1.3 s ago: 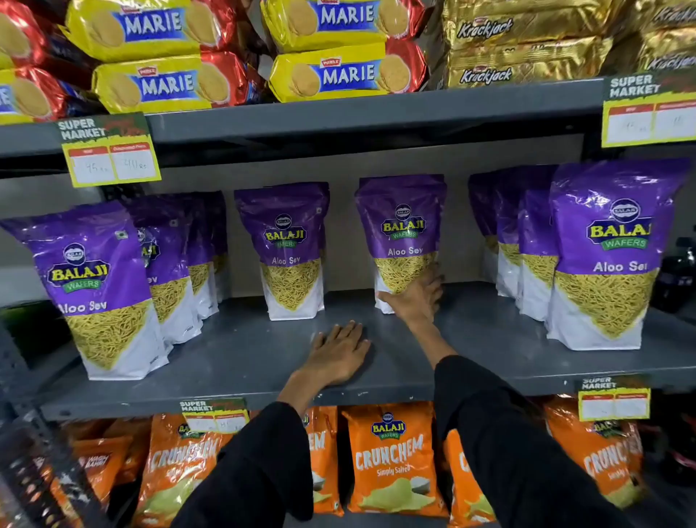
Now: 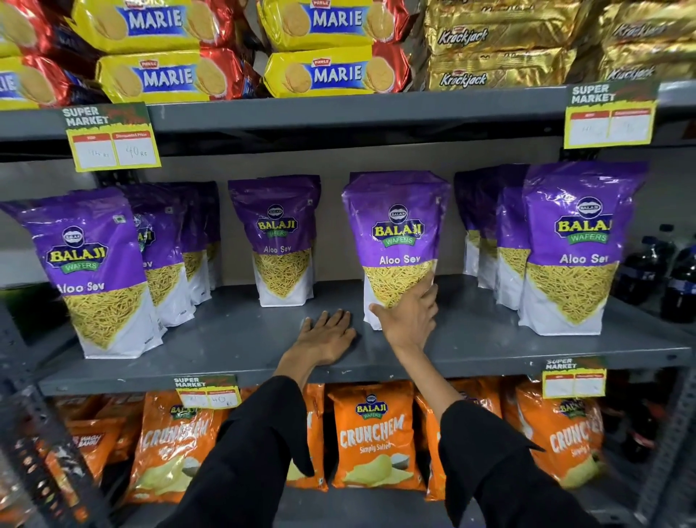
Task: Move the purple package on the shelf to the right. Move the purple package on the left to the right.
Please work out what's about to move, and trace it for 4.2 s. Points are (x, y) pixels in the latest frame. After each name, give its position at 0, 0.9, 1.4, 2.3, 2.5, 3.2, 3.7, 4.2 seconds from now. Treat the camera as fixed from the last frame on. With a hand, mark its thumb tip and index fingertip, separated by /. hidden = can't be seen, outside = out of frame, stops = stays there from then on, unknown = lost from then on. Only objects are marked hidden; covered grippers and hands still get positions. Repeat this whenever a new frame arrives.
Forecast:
purple Balaji Aloo Sev package: (396, 249) (411, 264) (410, 257) stops
purple Balaji Aloo Sev package: (278, 242) (278, 242) (278, 242) (278, 242) (278, 242) (279, 241) (272, 243) (264, 257)
left hand: (351, 328)/(346, 310) (356, 334)/(349, 315) (356, 333)/(349, 315) (333, 335)/(327, 312) (299, 332)/(298, 309) (228, 332)/(230, 315) stops
right hand: (369, 308)/(434, 273) (377, 340)/(453, 292) (379, 325)/(449, 285) (369, 323)/(400, 298) (313, 317)/(334, 292) (239, 279)/(308, 266) (245, 291)/(307, 263) (234, 313)/(300, 280)

